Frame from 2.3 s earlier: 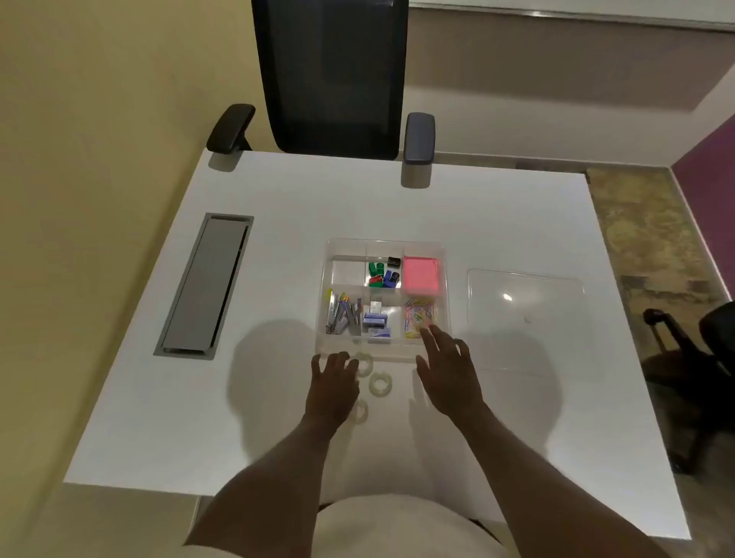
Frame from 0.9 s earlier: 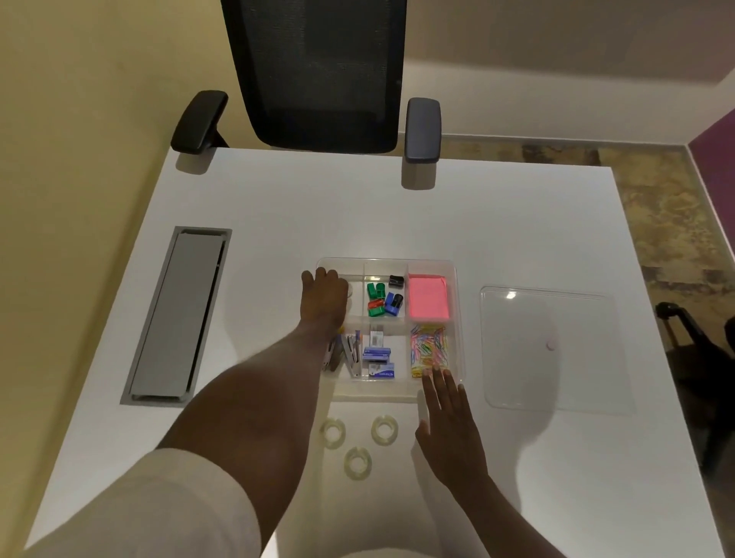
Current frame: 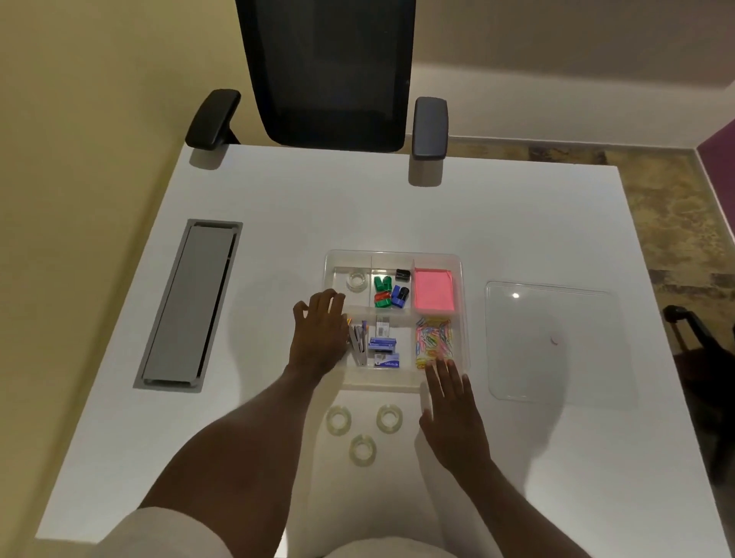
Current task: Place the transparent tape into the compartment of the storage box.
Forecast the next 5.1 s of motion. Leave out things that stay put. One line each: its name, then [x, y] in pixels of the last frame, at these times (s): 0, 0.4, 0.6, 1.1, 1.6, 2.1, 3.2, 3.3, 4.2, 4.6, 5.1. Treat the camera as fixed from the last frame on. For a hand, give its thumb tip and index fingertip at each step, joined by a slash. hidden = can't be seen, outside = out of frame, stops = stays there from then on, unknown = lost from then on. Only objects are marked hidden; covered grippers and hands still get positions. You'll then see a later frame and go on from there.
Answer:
transparent tape roll: [339, 420] [339, 420] [340, 418] [334, 381] [340, 337] [347, 294] [342, 297] [342, 297] [342, 297] hidden hidden
transparent tape roll: [389, 419] [389, 419] [389, 419] [389, 419] [389, 419] [389, 419] [389, 419] [387, 417] [360, 304] [349, 282] [351, 276]
transparent tape roll: [363, 450] [363, 450] [363, 450] [363, 450] [363, 450] [363, 450] [363, 451] [366, 449] [344, 364] [333, 325] [341, 297]
left hand: [339, 321]/[337, 304] [326, 401]/[328, 388] [337, 439]/[339, 422] [331, 405]/[329, 392] [330, 292]/[335, 288] [339, 290]/[340, 285] [359, 465]/[358, 450] [362, 467]/[361, 450] [350, 410]/[346, 393] [326, 347]/[324, 330] [339, 306]/[337, 299]
right hand: [427, 416]/[432, 372] [425, 418]/[428, 371] [425, 420]/[428, 370] [424, 421]/[428, 371] [421, 428]/[428, 377] [425, 424]/[430, 377] [399, 450]/[395, 425] [398, 448]/[392, 425] [374, 320]/[367, 308] [360, 281]/[353, 279] [377, 280]/[371, 270]

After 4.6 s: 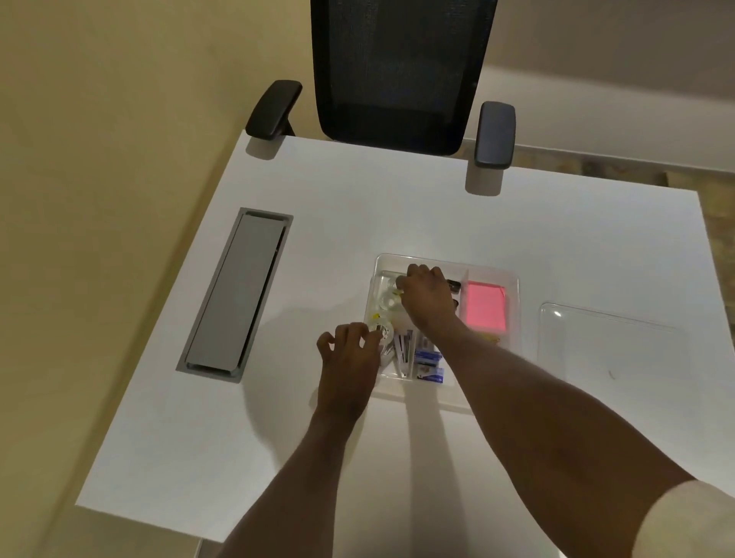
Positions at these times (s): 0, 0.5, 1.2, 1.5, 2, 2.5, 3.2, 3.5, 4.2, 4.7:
transparent tape roll: [381, 334] [390, 304] [400, 304] stops
left hand: [372, 356]/[372, 338] [388, 314]/[386, 306] [404, 299]/[398, 303] [386, 310]/[384, 300] [339, 333]/[338, 313] [342, 335]/[341, 315] [344, 337]/[342, 316] stops
right hand: [411, 290]/[403, 287] [429, 291]/[423, 280] [431, 330]/[434, 309] [427, 327]/[425, 310] [427, 301]/[418, 288] [414, 292]/[394, 277] [418, 290]/[399, 278] [409, 289]/[400, 283] [404, 297]/[392, 292] [402, 305]/[391, 301]

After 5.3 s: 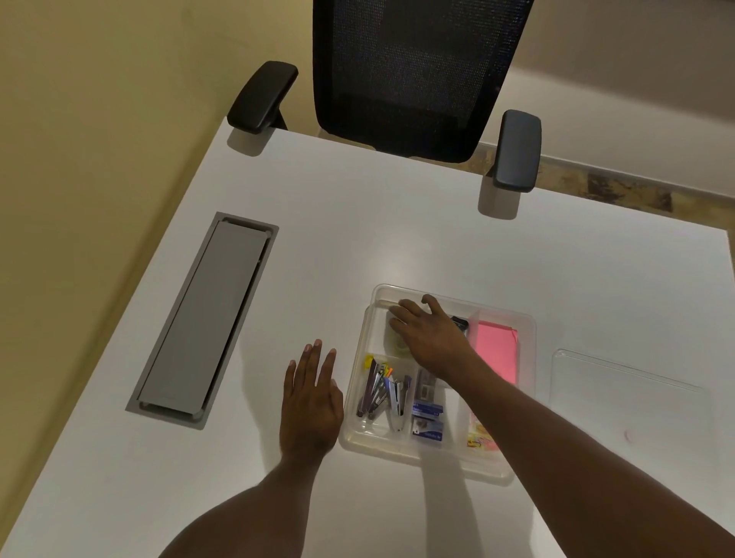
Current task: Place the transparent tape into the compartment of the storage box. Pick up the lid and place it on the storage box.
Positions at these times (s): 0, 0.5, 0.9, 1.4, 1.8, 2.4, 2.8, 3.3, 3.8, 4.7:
left hand: [334, 380]/[330, 352] [329, 380]/[330, 353] [344, 353]/[341, 333] [401, 334]/[396, 320] [395, 338]/[392, 316] [391, 367]/[395, 336] [383, 432]/[389, 397] [393, 515]/[401, 457] [511, 524]/[518, 470] [587, 445]/[558, 400]
right hand: [412, 333]/[396, 318] [419, 343]/[399, 313] [419, 368]/[419, 331] [417, 376]/[422, 340] [416, 376]/[420, 340] [434, 408]/[440, 376] [463, 468]/[463, 436] [498, 547]/[510, 497] [609, 550]/[618, 501] [712, 460]/[732, 445]

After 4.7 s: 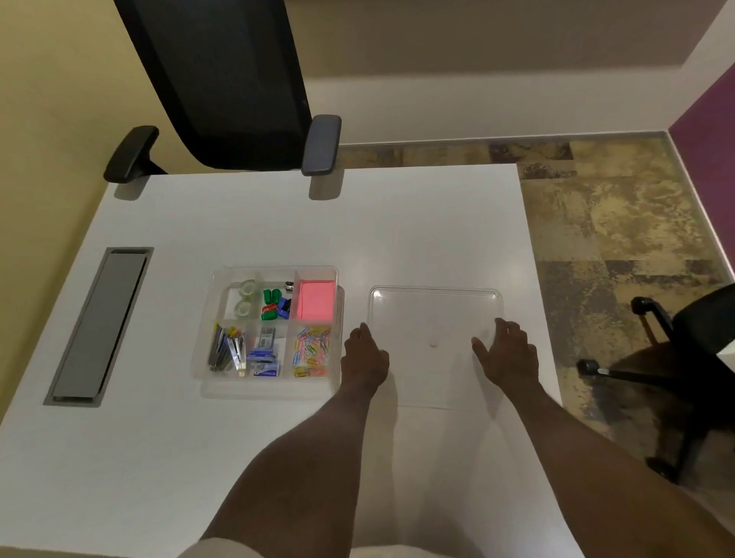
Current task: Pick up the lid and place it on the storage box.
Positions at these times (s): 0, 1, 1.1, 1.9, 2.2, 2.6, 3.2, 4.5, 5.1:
clear plastic lid: [434, 344] [438, 334] [433, 327] [265, 278] [227, 268] [227, 305] [259, 325] [266, 321] [268, 321]
left hand: [379, 351]/[361, 323] [356, 324]/[360, 313] [346, 318]/[355, 308] [147, 283]/[161, 275] [106, 283]/[125, 277] [141, 319]/[141, 305] [186, 327]/[186, 325] [201, 310]/[198, 302] [231, 288]/[221, 265]
right hand: [478, 340]/[501, 326] [526, 328]/[518, 331] [527, 323]/[518, 324] [370, 274]/[360, 270] [323, 268]/[331, 255] [288, 293]/[326, 280] [319, 319]/[326, 316] [323, 308]/[341, 299] [313, 290]/[318, 260]

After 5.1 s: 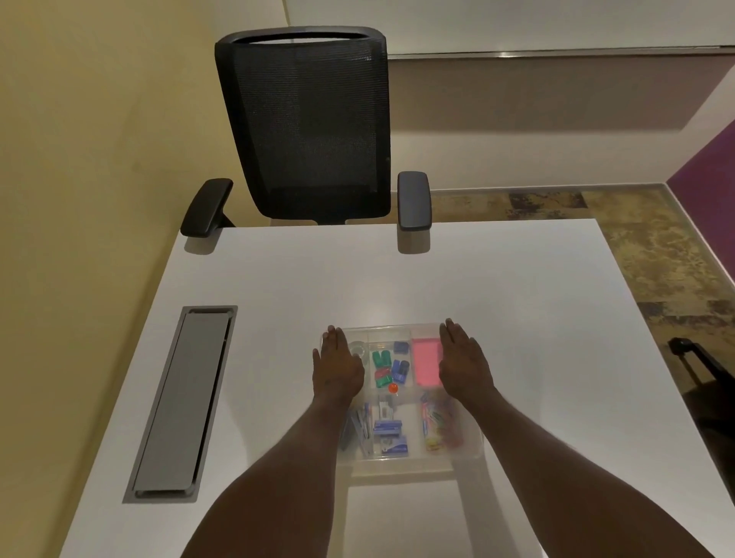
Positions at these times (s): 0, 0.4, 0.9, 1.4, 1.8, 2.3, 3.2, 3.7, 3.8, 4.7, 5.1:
left hand: [353, 353]/[335, 327] [361, 360]/[336, 328] [371, 364]/[351, 333] [410, 400]/[393, 357] [409, 399]/[393, 356] [396, 410]/[387, 376] [383, 436]/[374, 400] [384, 437]/[374, 399] [383, 444]/[371, 404] [351, 483]/[331, 443] [339, 469]/[330, 435]
right hand: [447, 353]/[448, 320] [450, 350]/[448, 320] [448, 360]/[447, 327] [456, 426]/[460, 410] [450, 439]/[461, 404] [436, 440]/[445, 413] [397, 451]/[400, 417] [400, 450]/[404, 412] [415, 450]/[419, 413] [464, 486]/[481, 447] [466, 468]/[474, 436]

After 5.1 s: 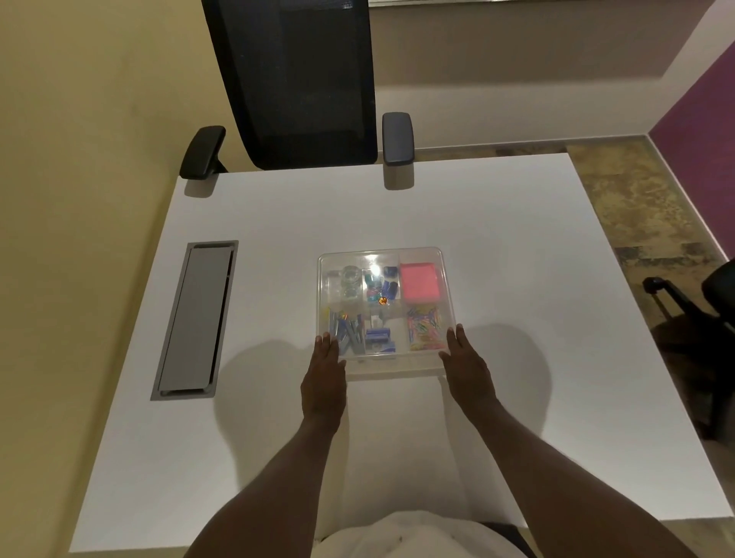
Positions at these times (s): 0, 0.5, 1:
clear plastic lid: [384, 301] [376, 266] [374, 255]
clear compartment storage box: [384, 311] [377, 277] [375, 267]
left hand: [337, 359]/[327, 334] [334, 320]/[325, 298] [335, 308]/[323, 288]
right hand: [445, 353]/[452, 329] [435, 309]/[440, 289] [433, 298]/[440, 278]

